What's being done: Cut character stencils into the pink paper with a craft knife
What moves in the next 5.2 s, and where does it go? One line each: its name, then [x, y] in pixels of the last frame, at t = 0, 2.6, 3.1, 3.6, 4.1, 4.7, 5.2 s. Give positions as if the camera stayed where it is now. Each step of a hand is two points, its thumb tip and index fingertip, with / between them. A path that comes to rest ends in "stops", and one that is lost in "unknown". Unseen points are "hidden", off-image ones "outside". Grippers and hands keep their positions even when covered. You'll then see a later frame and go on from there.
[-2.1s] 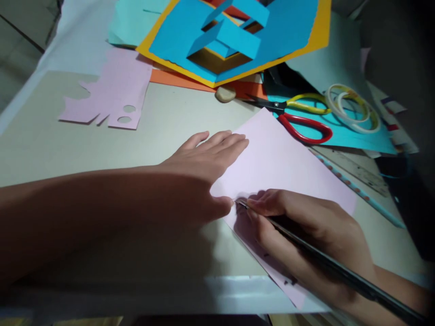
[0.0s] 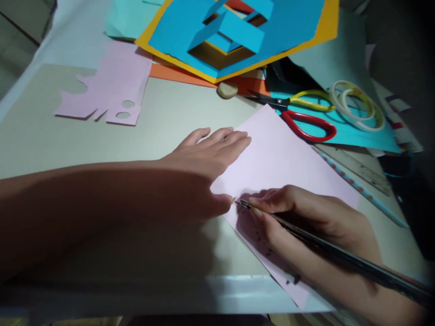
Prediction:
metal craft knife: [336, 254] [315, 271] [321, 273] [330, 252] [338, 233] [334, 238] [334, 243]
right hand: [256, 211]/[248, 212] [244, 224]/[262, 243] [249, 221]/[258, 229] unknown

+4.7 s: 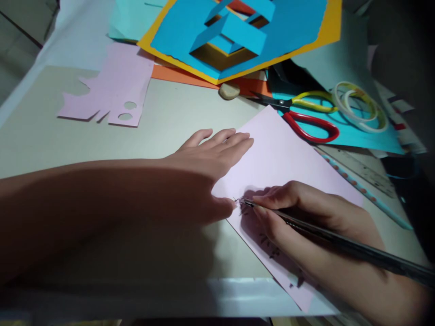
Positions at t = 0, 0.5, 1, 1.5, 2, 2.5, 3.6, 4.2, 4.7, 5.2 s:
metal craft knife: [340, 242] [341, 247] [340, 248] [335, 267] [339, 262] [338, 258] [333, 268] [339, 266] [344, 262] [344, 251]
right hand: [254, 211]/[256, 217] [244, 216]/[254, 219] [256, 211]/[249, 216] [258, 209]/[268, 234] [259, 213]/[266, 226] [259, 215]/[254, 218] [258, 216]/[263, 229] [262, 214]/[255, 221] [255, 217]/[258, 224] [254, 211]/[248, 213]

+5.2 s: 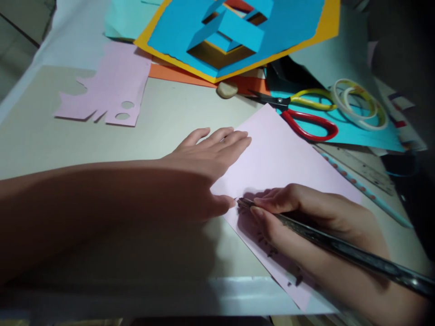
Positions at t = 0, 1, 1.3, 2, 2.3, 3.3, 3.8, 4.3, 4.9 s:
metal craft knife: [340, 248] [329, 256] [323, 260] [303, 271] [302, 271] [296, 262] [297, 262] [297, 262] [301, 263]
left hand: [233, 199]/[252, 141] [236, 197]/[250, 140] [236, 200]/[251, 140] [226, 195]/[250, 141] [224, 194]/[251, 141] stops
right hand: [251, 209]/[246, 212] [252, 214]/[258, 220] unknown

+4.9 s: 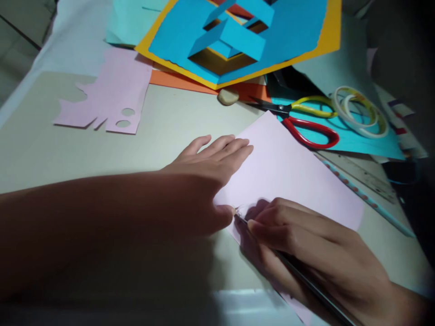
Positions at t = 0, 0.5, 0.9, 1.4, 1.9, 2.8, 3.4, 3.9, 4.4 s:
pink paper sheet with character cutouts: [290, 194] [290, 194] [290, 194] [290, 194] [290, 194] [290, 194] [290, 194] [290, 194] [279, 231]
metal craft knife: [306, 281] [331, 261] [329, 267] [314, 282] [310, 283] [311, 280] [324, 275] [343, 246] outside
left hand: [224, 202]/[252, 148] [223, 201]/[252, 148] [226, 201]/[251, 146] [225, 199]/[252, 146] [226, 201]/[252, 147] [231, 205]/[251, 149] [232, 205]/[253, 149] [230, 208]/[252, 148] [224, 222]/[254, 156]
right hand: [251, 234]/[262, 258] [243, 242]/[257, 236] [253, 228]/[255, 232] [254, 228]/[277, 260] [252, 229]/[269, 264] [257, 233]/[258, 253] [255, 238]/[261, 249] [263, 214]/[264, 212] [266, 248]/[260, 243]

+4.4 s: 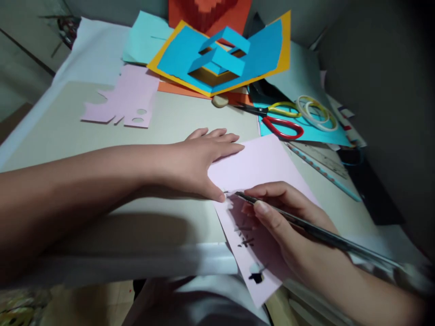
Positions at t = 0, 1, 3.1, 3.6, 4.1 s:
pink paper sheet with character cutouts: [262, 195] [251, 220] [254, 173] stops
metal craft knife: [323, 235] [270, 209] [301, 207] [297, 215] [288, 215]
right hand: [252, 201]/[247, 198] [249, 197]/[241, 197] [239, 199]/[239, 196] [243, 203]/[242, 198] [239, 202]/[239, 200]

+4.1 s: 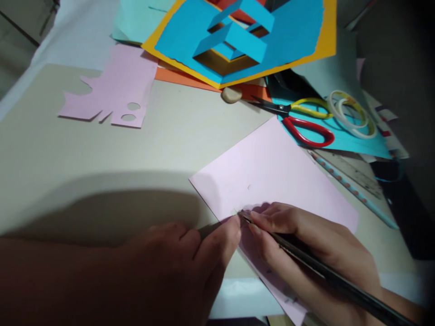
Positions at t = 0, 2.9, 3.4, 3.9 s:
pink paper sheet with character cutouts: [273, 197] [266, 246] [230, 281] [222, 278]
metal craft knife: [326, 273] outside [384, 294] outside
left hand: [213, 268]/[236, 235] [217, 266]/[224, 236] unknown
right hand: [251, 234]/[251, 232] outside/[273, 325] [312, 242]/[306, 257] [410, 192]/[317, 182]

